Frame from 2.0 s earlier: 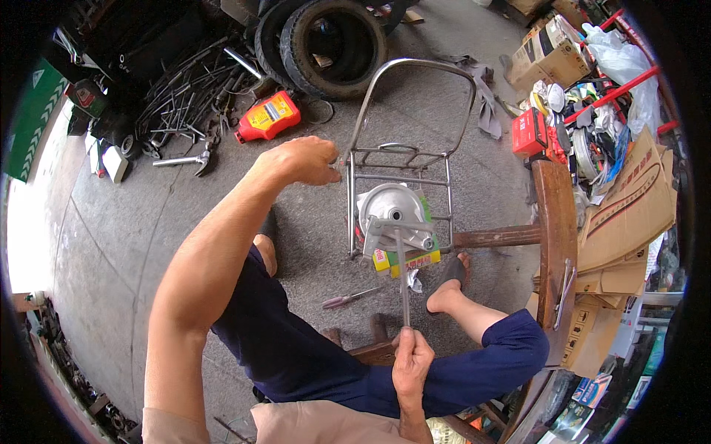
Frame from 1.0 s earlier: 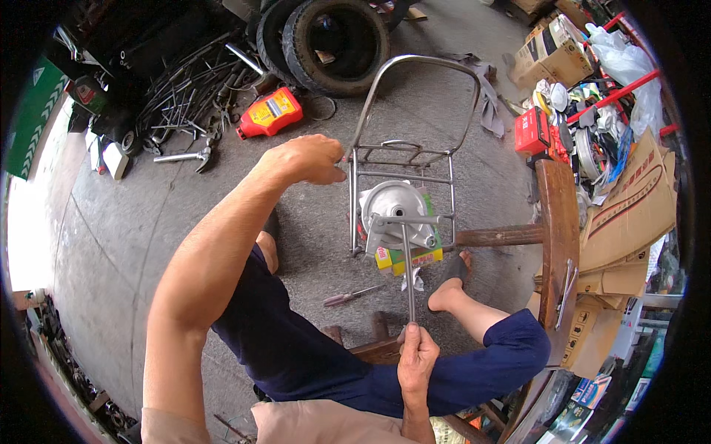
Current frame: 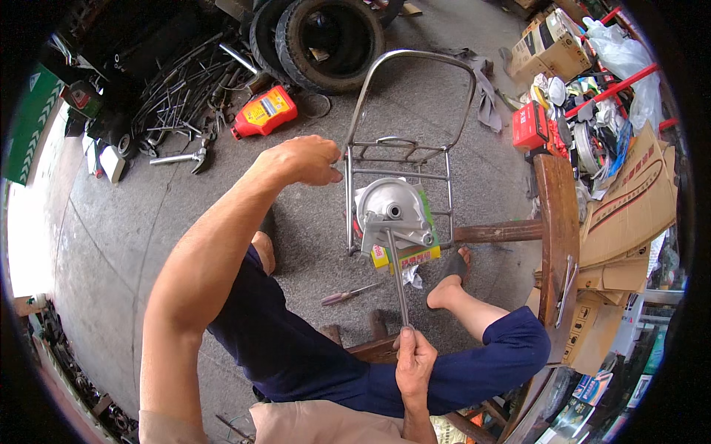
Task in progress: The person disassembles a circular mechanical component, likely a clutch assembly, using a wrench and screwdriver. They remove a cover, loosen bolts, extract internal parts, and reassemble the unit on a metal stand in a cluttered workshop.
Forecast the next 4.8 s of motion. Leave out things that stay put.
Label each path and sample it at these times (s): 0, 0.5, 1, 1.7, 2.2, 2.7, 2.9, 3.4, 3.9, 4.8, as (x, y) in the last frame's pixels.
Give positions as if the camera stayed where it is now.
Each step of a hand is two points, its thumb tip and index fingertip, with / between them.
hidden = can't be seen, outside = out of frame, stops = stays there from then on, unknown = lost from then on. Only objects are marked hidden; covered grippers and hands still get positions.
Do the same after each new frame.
T-handle socket wrench: (398, 275) (407, 275) (408, 272) (407, 274) (407, 274) (401, 281) (414, 277) (408, 268) (413, 270) (406, 273)

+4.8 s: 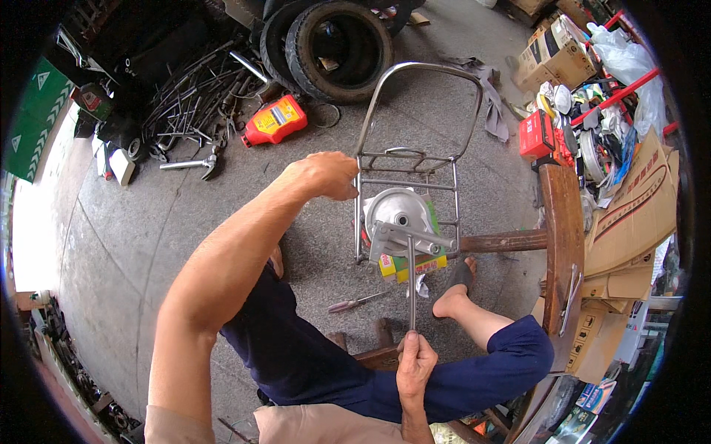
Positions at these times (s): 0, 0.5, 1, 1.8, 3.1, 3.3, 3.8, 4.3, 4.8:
T-handle socket wrench: (412, 282) (404, 275) (404, 284) (411, 285) (412, 271) (413, 266) (423, 267) (418, 264) (417, 264)
right hand: (411, 332)/(400, 351) (408, 327)/(399, 345) (407, 335)/(401, 353) (414, 335)/(405, 353) (414, 317)/(404, 334) (413, 310)/(404, 329) (418, 316)/(405, 333) (422, 316)/(411, 323) (418, 317)/(408, 324)

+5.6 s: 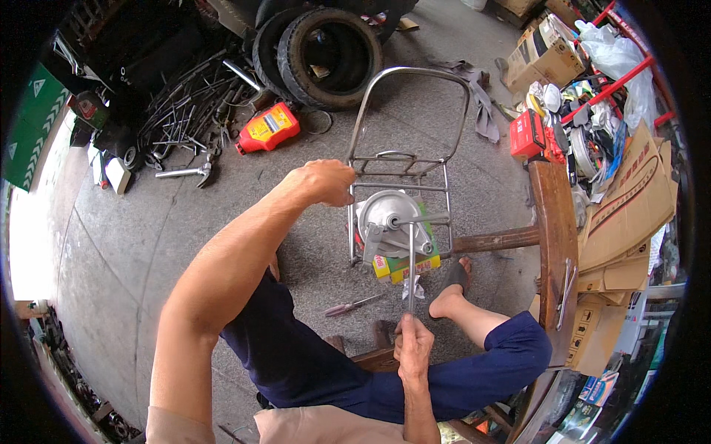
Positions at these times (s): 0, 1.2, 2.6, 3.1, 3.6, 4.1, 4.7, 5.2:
T-handle socket wrench: (412, 268) (409, 281) (451, 285) (449, 286) (443, 278) (416, 234) (386, 286) (405, 267)
left hand: (349, 203)/(338, 189) (350, 202)/(340, 188) (369, 240)/(373, 232) (381, 229)/(381, 225) (346, 215)/(345, 204) (337, 211)/(333, 199) (304, 211)/(300, 198) (302, 210)/(298, 200)
right hand: (408, 314)/(398, 333) (407, 332)/(396, 351) (437, 315)/(432, 322) (435, 317)/(430, 324) (427, 330)/(415, 349) (466, 287)/(464, 304) (443, 311)/(454, 319) (456, 301)/(457, 317)

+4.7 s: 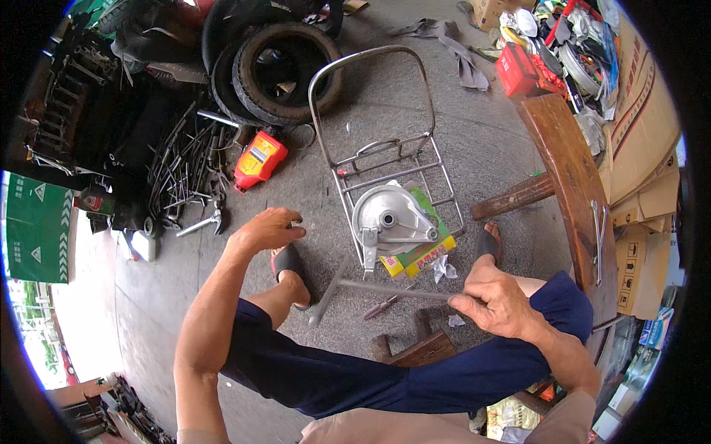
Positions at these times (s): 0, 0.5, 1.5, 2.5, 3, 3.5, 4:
T-handle socket wrench: (389, 290) (405, 265) (406, 253) (407, 251) (417, 249) stops
right hand: (453, 303)/(472, 305) (465, 289)/(475, 302) (467, 277)/(477, 297) (468, 272)/(481, 294) (476, 271)/(485, 290) stops

